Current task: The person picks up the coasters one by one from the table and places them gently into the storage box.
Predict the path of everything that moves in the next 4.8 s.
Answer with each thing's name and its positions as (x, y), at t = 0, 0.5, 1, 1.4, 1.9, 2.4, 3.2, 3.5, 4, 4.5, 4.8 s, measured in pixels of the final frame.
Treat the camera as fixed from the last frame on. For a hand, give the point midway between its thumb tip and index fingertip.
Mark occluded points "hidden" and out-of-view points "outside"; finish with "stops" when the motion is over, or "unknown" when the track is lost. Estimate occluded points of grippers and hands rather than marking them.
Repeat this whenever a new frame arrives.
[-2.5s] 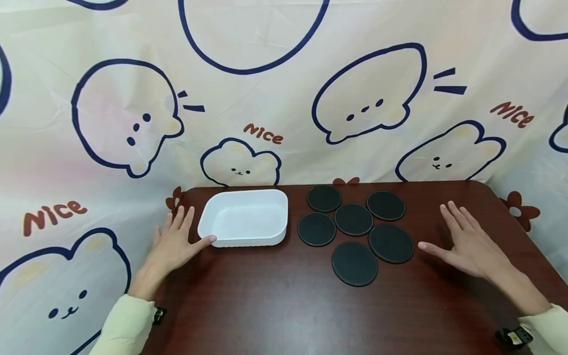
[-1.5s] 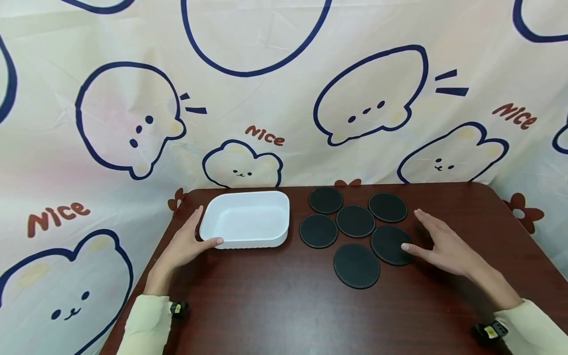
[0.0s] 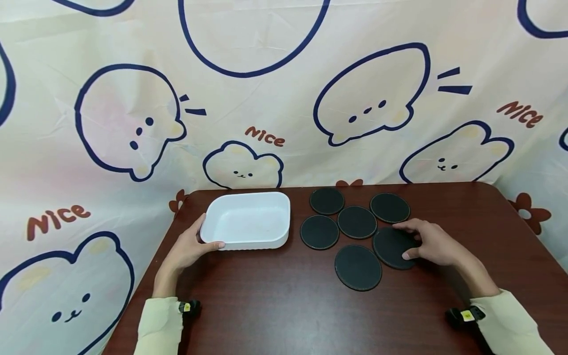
round black coaster: (396, 248) (402, 247) (405, 241) (402, 236) (389, 224) (368, 216) (335, 210) (319, 211) (297, 212) (279, 212) (273, 214)
right hand: (391, 240) (398, 237) (403, 230) (405, 225) (396, 213) (376, 206) (344, 201) (329, 202) (308, 203) (290, 205) (284, 205)

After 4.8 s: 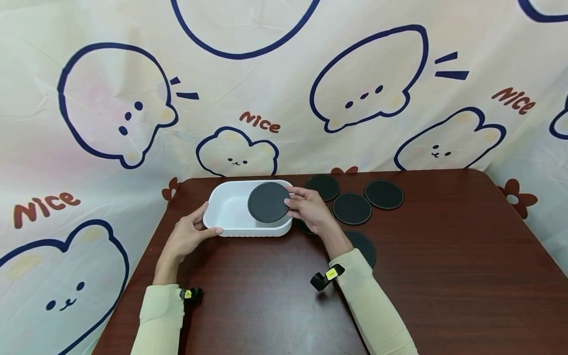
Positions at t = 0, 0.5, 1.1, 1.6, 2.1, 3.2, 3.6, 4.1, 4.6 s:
right hand: (280, 194) (277, 195) (275, 195) (279, 188) (287, 186) (323, 196) (339, 208) (354, 219) (355, 226)

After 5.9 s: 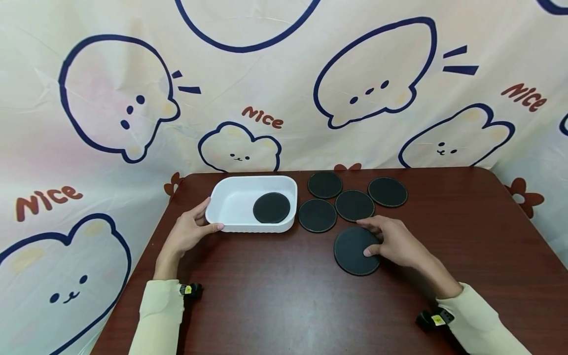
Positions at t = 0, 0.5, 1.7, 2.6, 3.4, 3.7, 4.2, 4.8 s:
round black coaster: (358, 250) (359, 248) (352, 234) (327, 211) (294, 196) (282, 194) (265, 192) (270, 192)
right hand: (355, 237) (358, 235) (359, 223) (338, 202) (306, 188) (294, 187) (276, 186) (280, 185)

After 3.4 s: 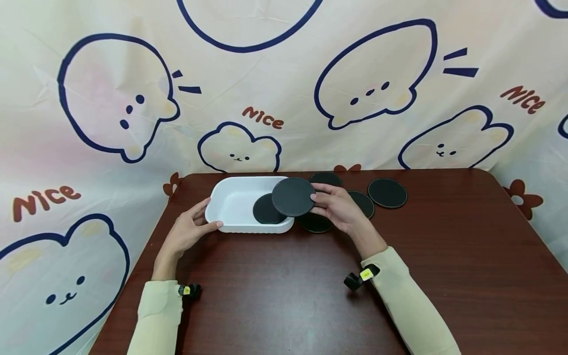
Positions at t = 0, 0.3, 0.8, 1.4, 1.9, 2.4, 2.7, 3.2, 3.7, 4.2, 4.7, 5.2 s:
round black coaster: (294, 196) (282, 194) (265, 193) (270, 193) (271, 195) (272, 198) (273, 201) (280, 202) (274, 208) stops
right hand: (306, 189) (294, 188) (277, 187) (280, 186) (281, 186) (279, 187) (277, 188) (278, 189) (286, 188) (302, 184) (332, 181) (361, 180)

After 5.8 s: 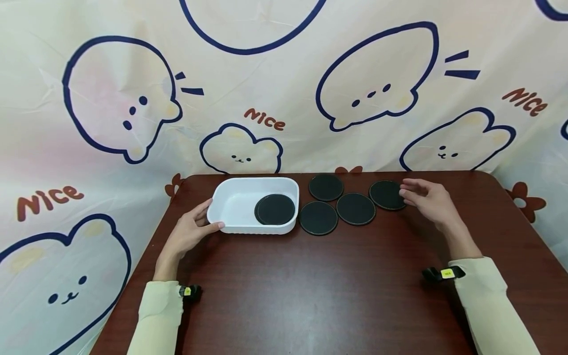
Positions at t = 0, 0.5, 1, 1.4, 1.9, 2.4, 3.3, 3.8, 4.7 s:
round black coaster: (388, 195) (388, 195) (388, 195) (388, 195) (388, 196) (395, 196) (397, 203) (393, 197) (386, 195)
right hand: (396, 185) (401, 187) (398, 184) (393, 185) (381, 186) (393, 184) (405, 195) (403, 191) (395, 189)

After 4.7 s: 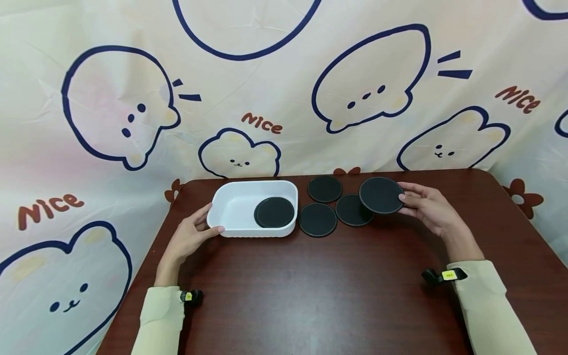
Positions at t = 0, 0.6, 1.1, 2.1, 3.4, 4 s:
round black coaster: (382, 195) (369, 197) (351, 198) (307, 202) (264, 204) (267, 204)
right hand: (392, 189) (380, 189) (361, 190) (318, 193) (273, 194) (275, 193)

